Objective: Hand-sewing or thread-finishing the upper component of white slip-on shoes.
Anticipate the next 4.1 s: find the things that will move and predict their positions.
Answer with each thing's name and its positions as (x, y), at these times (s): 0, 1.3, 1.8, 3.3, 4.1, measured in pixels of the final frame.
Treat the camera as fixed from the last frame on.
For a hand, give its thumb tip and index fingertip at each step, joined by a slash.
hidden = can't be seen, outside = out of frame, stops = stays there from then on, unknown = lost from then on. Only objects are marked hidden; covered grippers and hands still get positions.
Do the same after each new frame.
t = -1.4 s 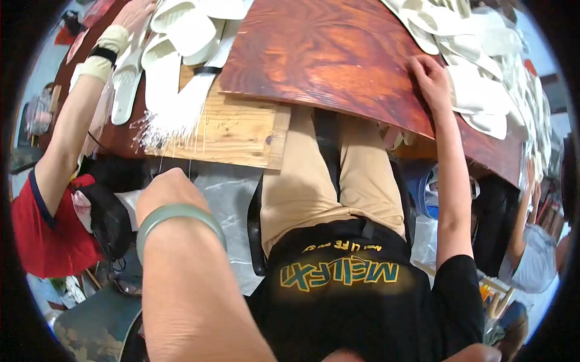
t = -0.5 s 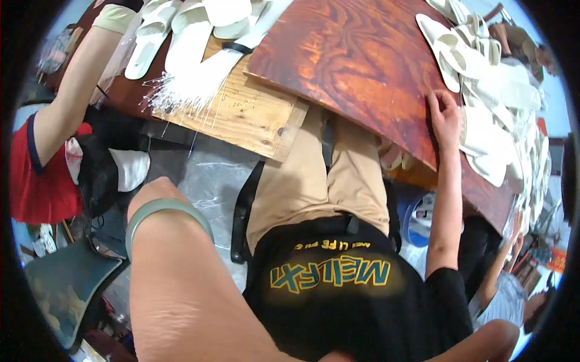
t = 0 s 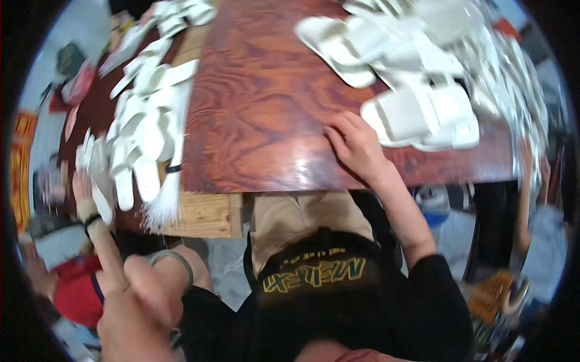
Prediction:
white slipper, size 40: (417, 113) (407, 114) (265, 129) (268, 114) (268, 114)
white slipper, size 41: (381, 41) (372, 43) (323, 106) (324, 113) (315, 115)
left hand: (283, 220)/(270, 212) (417, 137)/(420, 123) (246, 128)/(255, 112) (185, 247)/(184, 245) (239, 228)/(242, 228)
right hand: (331, 132)/(333, 125) (376, 43)/(374, 31) (311, 121)/(321, 90) (326, 94)/(320, 69) (258, 222)/(240, 214)

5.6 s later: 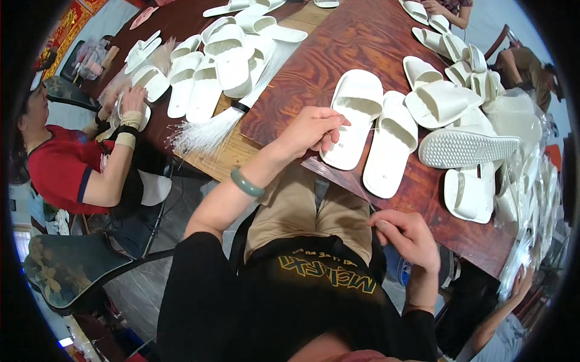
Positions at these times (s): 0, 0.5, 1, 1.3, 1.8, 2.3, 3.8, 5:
white slipper, size 40: (353, 118) (353, 118) (353, 118) (353, 118) (351, 114) (342, 122) (336, 126) (335, 124)
thin white plastic string: (344, 186) (341, 191) (336, 202) (347, 159) (376, 130) (364, 132) (346, 140) (359, 143)
left hand: (340, 118)/(348, 125) (342, 124)/(348, 130) (358, 137)/(377, 151) (338, 112)/(353, 120) (362, 118)/(368, 114) (351, 119)/(359, 115) (339, 127)/(340, 121) (339, 114)/(328, 122)
right hand: (378, 219)/(370, 219) (382, 213)/(377, 205) (351, 199)/(345, 179) (364, 182)/(363, 170) (397, 144)/(389, 145) (369, 143)/(371, 148) (364, 146)/(363, 140) (426, 189)/(422, 187)

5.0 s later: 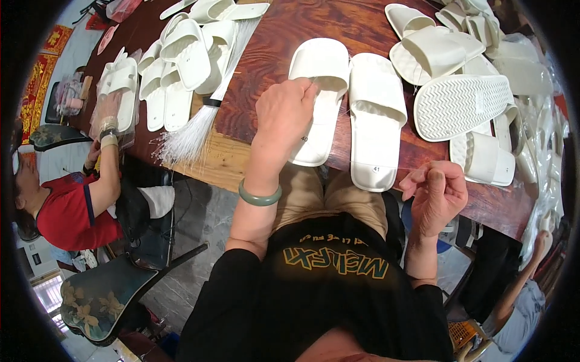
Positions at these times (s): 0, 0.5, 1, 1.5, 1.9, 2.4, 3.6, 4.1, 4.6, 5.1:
white slipper, size 41: (376, 119) (376, 119) (376, 119) (376, 119) (375, 119) (372, 108) stops
thin white plastic string: (349, 116) (348, 115) (338, 126) (344, 124) (345, 113) (347, 107) (366, 22) (369, 30) (377, 34) (375, 35)
left hand: (318, 88)/(308, 98) (317, 102)/(314, 98) (320, 34)/(305, 38) (370, 53)/(368, 56) (376, 64)/(374, 72) (376, 46)/(377, 45) (357, 18)/(364, 19) (359, 19)/(365, 27) (371, 30)/(375, 35) (370, 29)/(374, 30)
right hand: (433, 168)/(428, 166) (388, 157)/(389, 155) (346, 136)/(350, 131) (362, 162)/(352, 182) (372, 119)/(379, 132) (374, 101)/(381, 109) (379, 31)/(375, 33) (374, 33)/(370, 37) (383, 36)/(376, 37) (379, 33)/(375, 38)

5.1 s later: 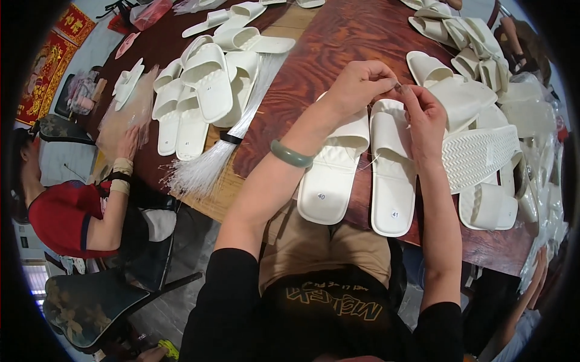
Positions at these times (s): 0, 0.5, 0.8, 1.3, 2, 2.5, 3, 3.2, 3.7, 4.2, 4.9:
white slipper, size 40: (333, 163) (333, 163) (333, 163) (333, 163) (311, 151) (281, 72) (162, 82) (158, 88) (154, 111) stops
white slipper, size 41: (393, 166) (393, 166) (393, 166) (393, 166) (388, 169) (336, 91) (175, 90) (173, 98) (173, 114) stops
white slipper, size 41: (478, 156) (478, 156) (478, 156) (478, 156) (478, 156) (478, 156) (478, 156) (478, 156) (448, 158) (373, 151) (373, 151)
white slipper, size 41: (463, 102) (463, 102) (463, 102) (463, 102) (463, 102) (463, 102) (463, 102) (463, 102) (463, 102) (433, 107) (425, 140)
thin white plastic string: (398, 88) (399, 87) (393, 87) (370, 101) hidden hidden hidden hidden hidden hidden hidden
left hand: (395, 82)/(398, 84) (395, 85)/(398, 84) (391, 85)/(393, 84) (334, 28)/(336, 29) (370, 162)/(329, 134) (302, 63)/(296, 65) (167, 87)/(170, 98) (168, 101)/(159, 93) (402, 210)/(399, 223) (356, 155)/(350, 170) (365, 225)/(378, 239)
right hand: (403, 87)/(398, 91) (407, 90)/(400, 93) (400, 90)/(394, 94) (424, 85)/(418, 80) (418, 81)/(413, 74) (388, 106)/(389, 100) (348, 144)/(347, 133) (362, 138)/(363, 121) (478, 154)/(482, 132) (448, 123)/(454, 107) (389, 207)/(385, 190)

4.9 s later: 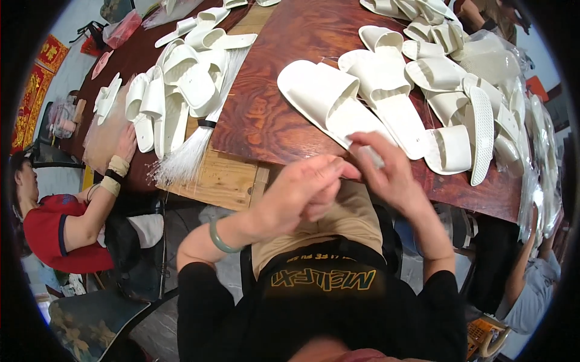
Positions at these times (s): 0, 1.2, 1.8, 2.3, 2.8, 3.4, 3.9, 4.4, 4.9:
white slipper, size 41: (333, 109) (330, 116) (332, 110) (337, 114) (311, 127) stops
white slipper, size 41: (383, 95) (383, 95) (383, 95) (383, 95) (383, 95) (368, 141) (374, 123) stops
thin white plastic string: (353, 163) (363, 112) (327, 54) (326, 58) (332, 88) (339, 131) (349, 134) (369, 121) (373, 129)
left hand: (334, 158)/(351, 173) (302, 71)/(303, 70) (305, 64)/(301, 72) (311, 57)/(309, 56) (330, 40)/(333, 45) (369, 83)/(362, 89) (359, 117)/(358, 117) (355, 123)/(361, 127) (361, 129)/(363, 132)
right hand: (358, 150)/(351, 136) (381, 129)/(382, 131) (344, 98)/(344, 95) (377, 128)/(374, 126) (439, 155)/(431, 140) (380, 144)/(374, 131) (383, 123)/(380, 113) (381, 137)/(377, 117) (380, 147)/(379, 127)

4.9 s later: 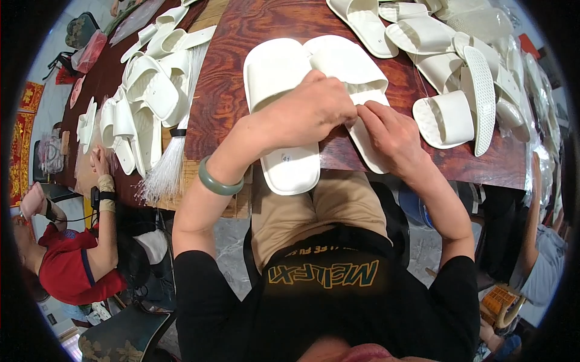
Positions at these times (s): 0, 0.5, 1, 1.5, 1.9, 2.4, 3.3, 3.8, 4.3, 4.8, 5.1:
thin white plastic string: (356, 109) (330, 111) (329, 107) (326, 108) (330, 111) (332, 111) (334, 111) (334, 106) (329, 103) (320, 107) (326, 99)
left hand: (342, 112)/(345, 114) (341, 37)/(342, 44) (339, 44)/(339, 51) (334, 41)/(335, 49) (320, 39)/(320, 44) (312, 39)/(314, 43) (317, 42)/(318, 44) (325, 59)/(331, 59) (318, 64)/(321, 66) (303, 56)/(312, 54) (307, 43)/(302, 46)
right hand: (368, 127)/(363, 105) (367, 100)/(358, 85) (360, 90)/(359, 85) (359, 90)/(360, 86) (367, 98)/(355, 84) (366, 107)/(357, 92) (374, 102)/(358, 84) (349, 89)/(352, 86) (352, 89)/(355, 90) (342, 94)/(345, 91) (355, 93)/(354, 91)

